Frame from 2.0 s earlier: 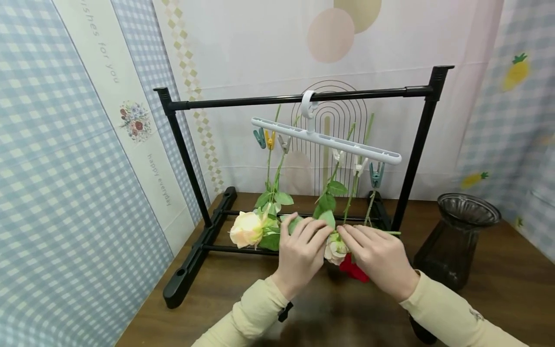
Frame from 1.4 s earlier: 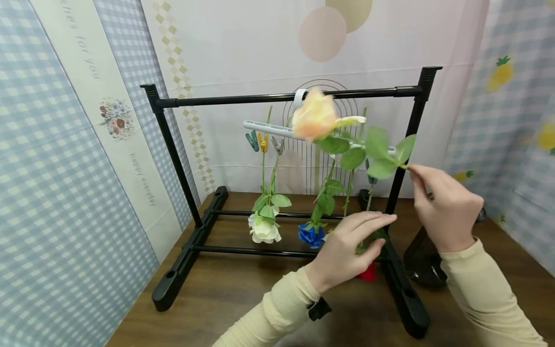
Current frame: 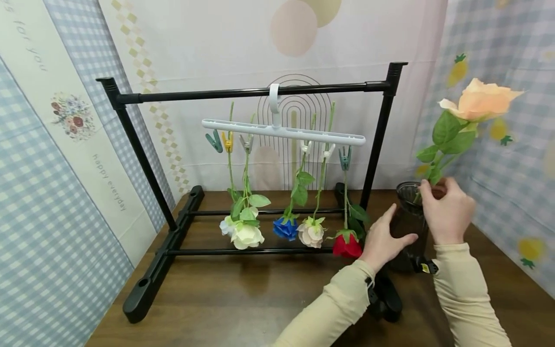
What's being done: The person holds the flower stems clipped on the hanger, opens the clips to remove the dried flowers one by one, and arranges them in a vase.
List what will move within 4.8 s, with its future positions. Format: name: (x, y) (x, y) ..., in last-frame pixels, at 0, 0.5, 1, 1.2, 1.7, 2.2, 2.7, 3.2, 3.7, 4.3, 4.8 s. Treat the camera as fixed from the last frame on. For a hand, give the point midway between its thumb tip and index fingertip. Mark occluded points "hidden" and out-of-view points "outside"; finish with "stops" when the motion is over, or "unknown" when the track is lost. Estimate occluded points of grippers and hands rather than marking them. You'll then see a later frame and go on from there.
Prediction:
peach rose: (456, 131) (409, 147) (415, 179) (422, 181) (417, 187) stops
pale blue-white rose: (230, 211) (230, 211) (230, 211) (230, 211) (230, 211) (230, 211) (230, 211) (230, 211) (219, 229) (225, 229) (208, 220)
left hand: (407, 217) (407, 220) (408, 221) (409, 225) (410, 234) (286, 170) (215, 166) (227, 170) (232, 177) (232, 180) (214, 179)
right hand: (431, 182) (419, 192) (423, 187) (424, 184) (406, 180) (303, 164) (237, 147) (228, 145) (225, 146) (234, 150) (235, 151)

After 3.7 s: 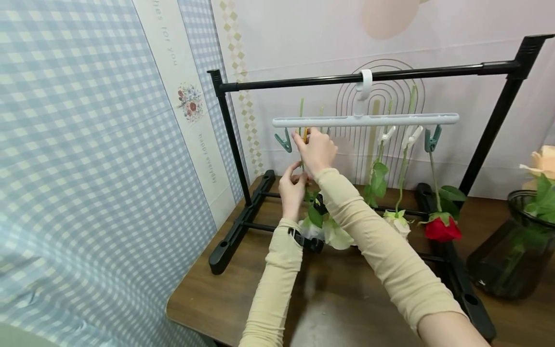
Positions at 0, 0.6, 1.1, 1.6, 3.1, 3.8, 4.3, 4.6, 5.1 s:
pale blue-white rose: (311, 209) (315, 210) (307, 203) (297, 201) (342, 205) (353, 226) (374, 206) (426, 151) outside
left hand: (305, 166) (305, 169) (289, 167) (287, 160) (366, 203) (376, 232) (395, 224) (410, 216) (443, 201)
right hand: (301, 136) (310, 140) (310, 141) (309, 142) (389, 199) (407, 236) (422, 217) (462, 178) (546, 130)

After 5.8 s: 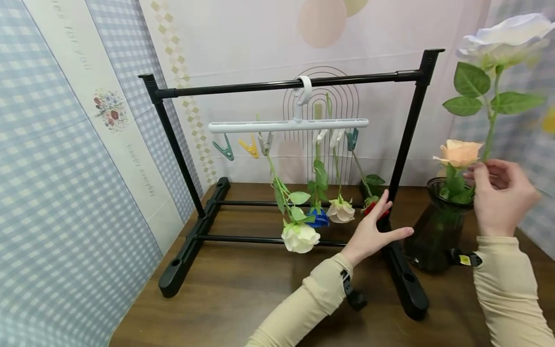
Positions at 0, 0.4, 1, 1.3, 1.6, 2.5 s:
pale blue-white rose: (496, 93) (496, 105) (464, 130) (435, 155) stops
left hand: (398, 208) (432, 213) (436, 220) (436, 218) (434, 218) (386, 163)
right hand: (480, 158) (480, 166) (466, 186) (463, 190) (464, 188) (413, 136)

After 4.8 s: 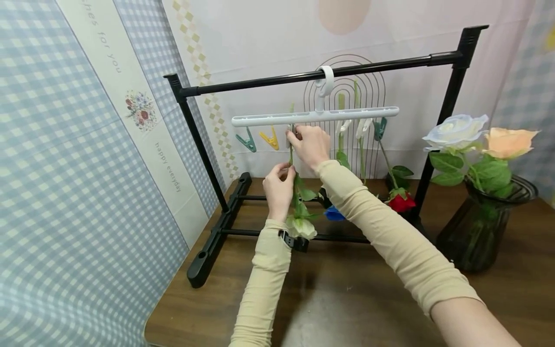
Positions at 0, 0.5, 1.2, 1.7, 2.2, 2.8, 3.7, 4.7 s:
cream rose: (299, 204) (283, 207) (236, 194) (252, 192) (278, 199) (292, 217) (306, 204) (455, 60)
left hand: (294, 164) (287, 171) (263, 179) (286, 182) (313, 195) (329, 216) (353, 204) (428, 199)
right hand: (295, 138) (294, 140) (292, 136) (333, 155) (340, 193) (352, 223) (367, 204) (485, 130)

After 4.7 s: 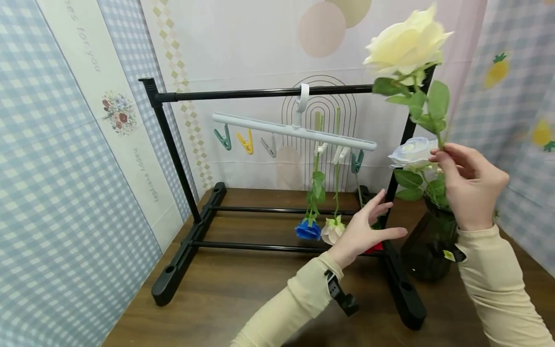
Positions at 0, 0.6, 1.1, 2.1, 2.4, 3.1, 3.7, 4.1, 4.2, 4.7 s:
cream rose: (420, 89) (475, 85) (496, 111) (465, 148) (456, 155) (453, 175) stops
left hand: (394, 208) (420, 217) (422, 222) (426, 229) (427, 229) (425, 235) (404, 223) (336, 167) (323, 159) (313, 156)
right hand: (440, 148) (466, 157) (467, 172) (461, 196) (461, 199) (484, 194) (403, 166) (347, 144) (339, 142) (324, 142)

